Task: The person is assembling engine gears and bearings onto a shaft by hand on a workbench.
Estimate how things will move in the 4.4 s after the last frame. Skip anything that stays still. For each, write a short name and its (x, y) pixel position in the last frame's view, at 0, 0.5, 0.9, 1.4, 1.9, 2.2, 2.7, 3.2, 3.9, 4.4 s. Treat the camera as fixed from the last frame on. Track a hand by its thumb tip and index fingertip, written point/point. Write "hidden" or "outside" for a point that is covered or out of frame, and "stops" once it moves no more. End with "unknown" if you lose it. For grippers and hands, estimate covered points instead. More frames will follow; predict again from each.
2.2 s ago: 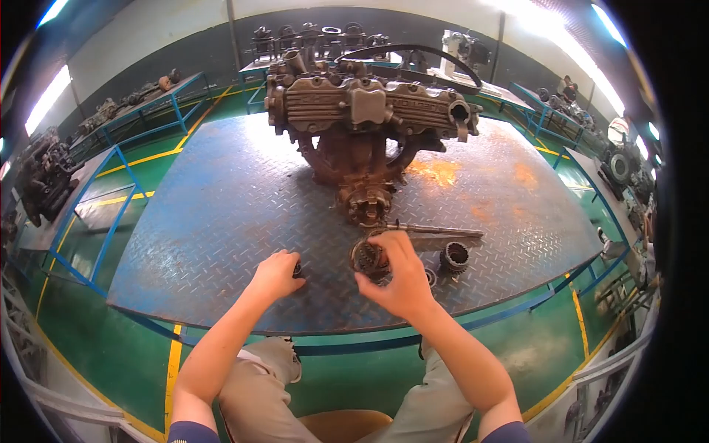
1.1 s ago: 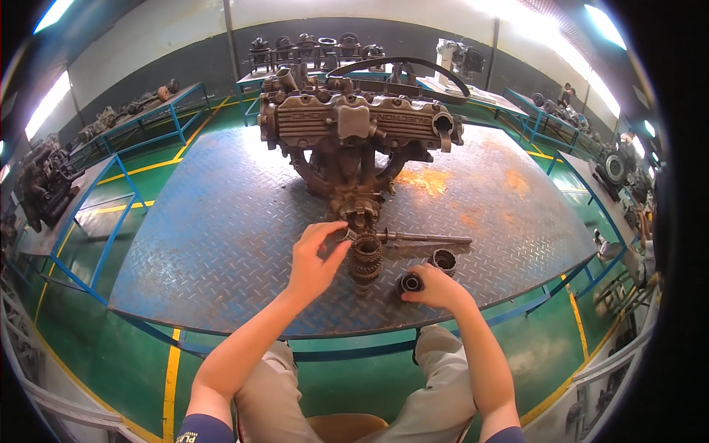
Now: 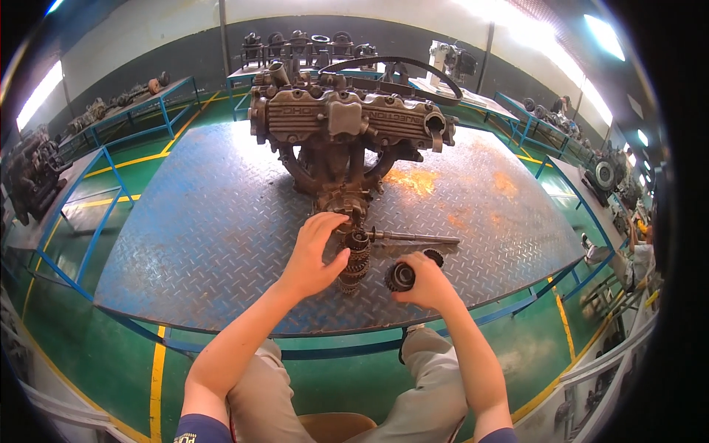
small metal sleeve: (358, 236) (358, 236) (358, 236) (358, 236) (357, 237) (355, 238) (347, 227) (302, 262) stops
small toothed gear: (401, 277) (370, 231) (367, 234) (397, 247) (379, 276) (375, 281) (378, 281) stops
left hand: (343, 251)/(345, 219) (341, 261)/(340, 235) (338, 262)/(336, 225) (355, 270)/(346, 227) (357, 252)/(351, 224) (354, 247)/(355, 229) (351, 237)/(350, 220) (307, 272)/(303, 260) (315, 265)/(316, 245) (365, 256)/(357, 228)
right hand: (396, 296)/(401, 264) (366, 249)/(383, 216) (357, 250)/(371, 216) (386, 260)/(399, 235) (372, 287)/(382, 262) (368, 296)/(377, 268) (372, 297)/(376, 267) (376, 295)/(380, 264) (405, 306)/(408, 276) (403, 302)/(412, 288)

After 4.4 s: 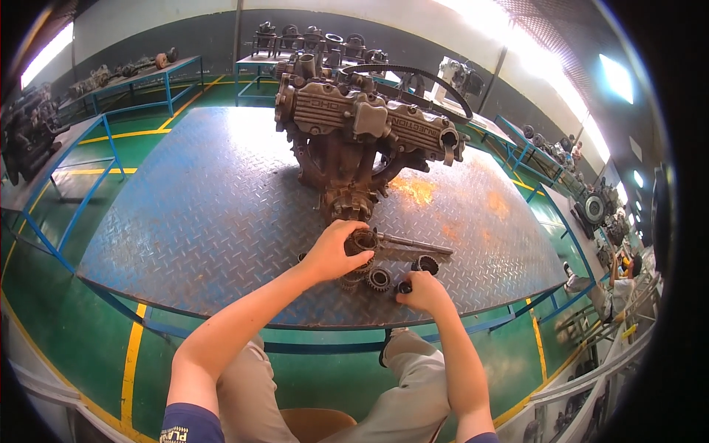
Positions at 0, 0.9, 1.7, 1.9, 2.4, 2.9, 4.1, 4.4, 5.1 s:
thin metal ring: (362, 238) (306, 245) (317, 282) (319, 282) (327, 279) hidden hidden hidden (320, 284)
dark hub gear: (362, 245) (362, 245) (362, 245) (362, 245) (362, 245) (362, 245) (361, 242) (365, 237) (345, 232)
stacked gear shaft: (353, 271) (353, 271) (353, 271) (353, 271) (353, 271) (353, 271) (354, 258) (354, 256) (357, 268)
brass synchronizer ring: hidden hidden (360, 241) (359, 244) (393, 232) (383, 268) hidden hidden hidden
left hand: (369, 255)/(365, 226) (319, 257)/(311, 236) (316, 297)/(321, 275) (318, 297)/(322, 276) (330, 291)/(331, 272) (351, 266)/(346, 230) (365, 257)/(358, 227) (371, 255)/(362, 223) (348, 248)/(336, 216)
right hand: (397, 304)/(406, 291) (376, 283)/(386, 257) (350, 253)/(369, 230) (349, 252)/(368, 232) (374, 243)/(402, 219) (376, 276)/(388, 256) (360, 281)/(376, 242) (355, 269)/(372, 237) (345, 268)/(360, 239)

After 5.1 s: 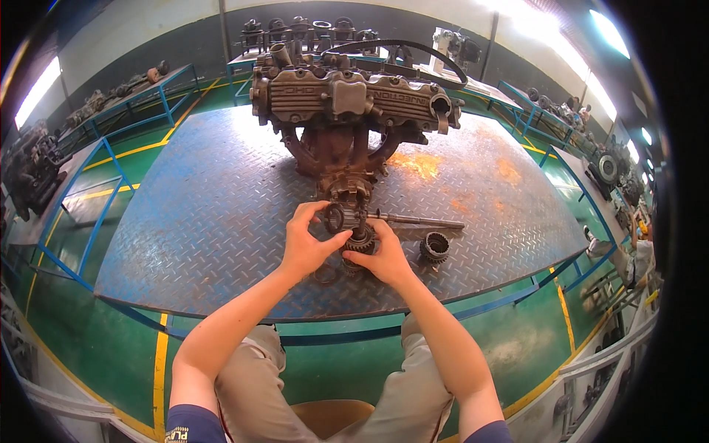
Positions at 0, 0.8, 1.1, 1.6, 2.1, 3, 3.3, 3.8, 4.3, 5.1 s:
dark hub gear: (338, 218) (335, 221) (327, 218) (301, 219) (283, 233) (281, 239) (281, 240) (285, 240) (285, 244) hidden
bright-faced toothed gear: (359, 238) (362, 235) (360, 229) (377, 215) (443, 228) (442, 239) stops
left hand: (345, 234)/(329, 203) (343, 236)/(330, 206) (338, 234)/(325, 204) (311, 231)/(297, 207) (294, 244)/(281, 225) (290, 250)/(279, 230) (290, 250)/(278, 231) (291, 252)/(281, 232) (291, 257)/(282, 236) (343, 252)/(332, 211)
right hand: (346, 255)/(359, 224) (349, 253)/(364, 222) (348, 248)/(362, 217) (361, 232)/(381, 200) (429, 238)/(449, 219) (431, 249)/(445, 231) (433, 250)/(446, 229) (429, 248)/(445, 229) (426, 248)/(442, 228) (373, 276)/(389, 240)

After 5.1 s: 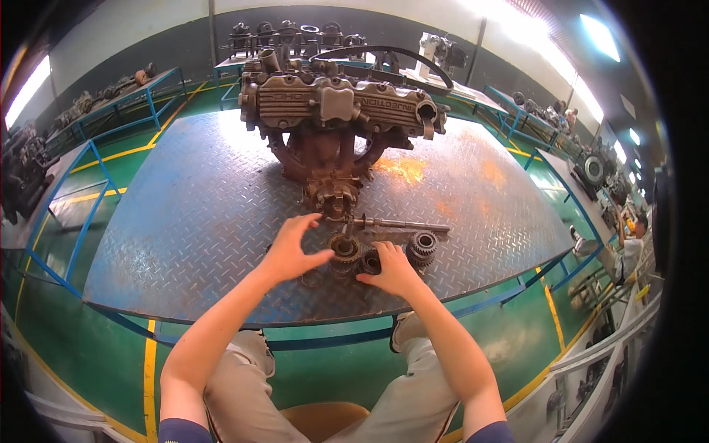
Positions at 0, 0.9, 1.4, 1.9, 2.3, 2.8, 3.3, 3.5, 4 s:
stacked gear shaft: (345, 253) (341, 251) (335, 250) (335, 250) (334, 251) (334, 250) (332, 249) (331, 249) (337, 250)
left hand: (329, 255)/(317, 216) (345, 273)/(339, 229) (340, 271)/(334, 228) (341, 273)/(334, 230) (339, 271)/(335, 233) (339, 272)/(330, 231) stops
right hand: (359, 279)/(374, 243) (413, 242)/(426, 223) (413, 249)/(428, 227) (413, 255)/(422, 236) (404, 251)/(426, 236) (404, 246)/(423, 236) (401, 244)/(417, 232) (399, 247)/(416, 233) (411, 242)/(421, 231)

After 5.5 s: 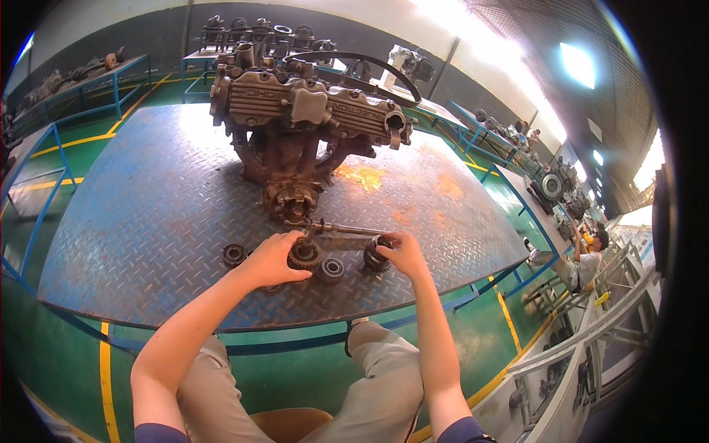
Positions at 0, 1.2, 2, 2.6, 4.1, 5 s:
left hand: (309, 275)/(301, 233) (309, 274)/(301, 231) (297, 271)/(287, 233) (293, 269)/(282, 236) (260, 286)/(254, 264) (272, 290)/(267, 268)
right hand: (379, 249)/(384, 237) (375, 266)/(393, 234) (305, 287)/(321, 251) (310, 282)/(325, 260) (359, 231)/(378, 214) (373, 244)/(388, 232)

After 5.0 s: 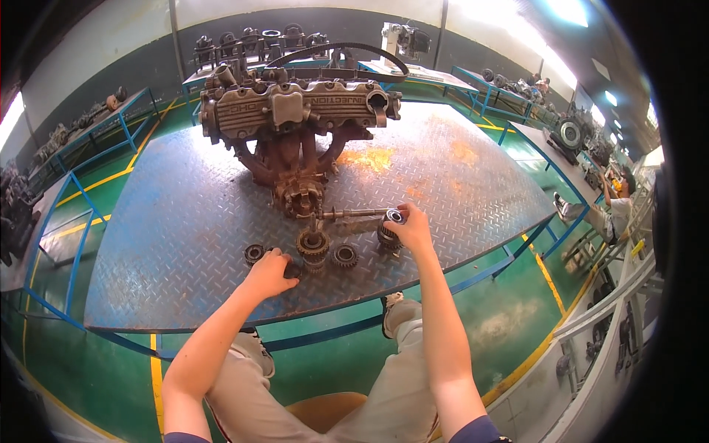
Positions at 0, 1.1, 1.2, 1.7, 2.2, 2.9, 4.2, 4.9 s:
bright-faced toothed gear: (392, 220) (393, 221) (397, 222) (392, 223) (392, 223) (392, 223) (387, 219) (436, 222)
small ball bearing: (394, 216) (396, 216) (400, 216) (414, 213) (425, 234) (445, 237) (446, 239) hidden
left hand: (296, 282)/(289, 262) (298, 284)/(290, 266) (299, 284)/(291, 266) (299, 284)/(291, 266) (298, 284)/(291, 266) (295, 284)/(290, 263) (247, 253)/(252, 238) (256, 261)/(252, 240)
right hand: (386, 223)/(400, 209) (387, 225)/(396, 210) (389, 225)/(398, 210) (405, 218)/(416, 204) (417, 242)/(426, 225) (436, 245)/(445, 229) (381, 229)/(393, 208) (427, 224)/(442, 214)

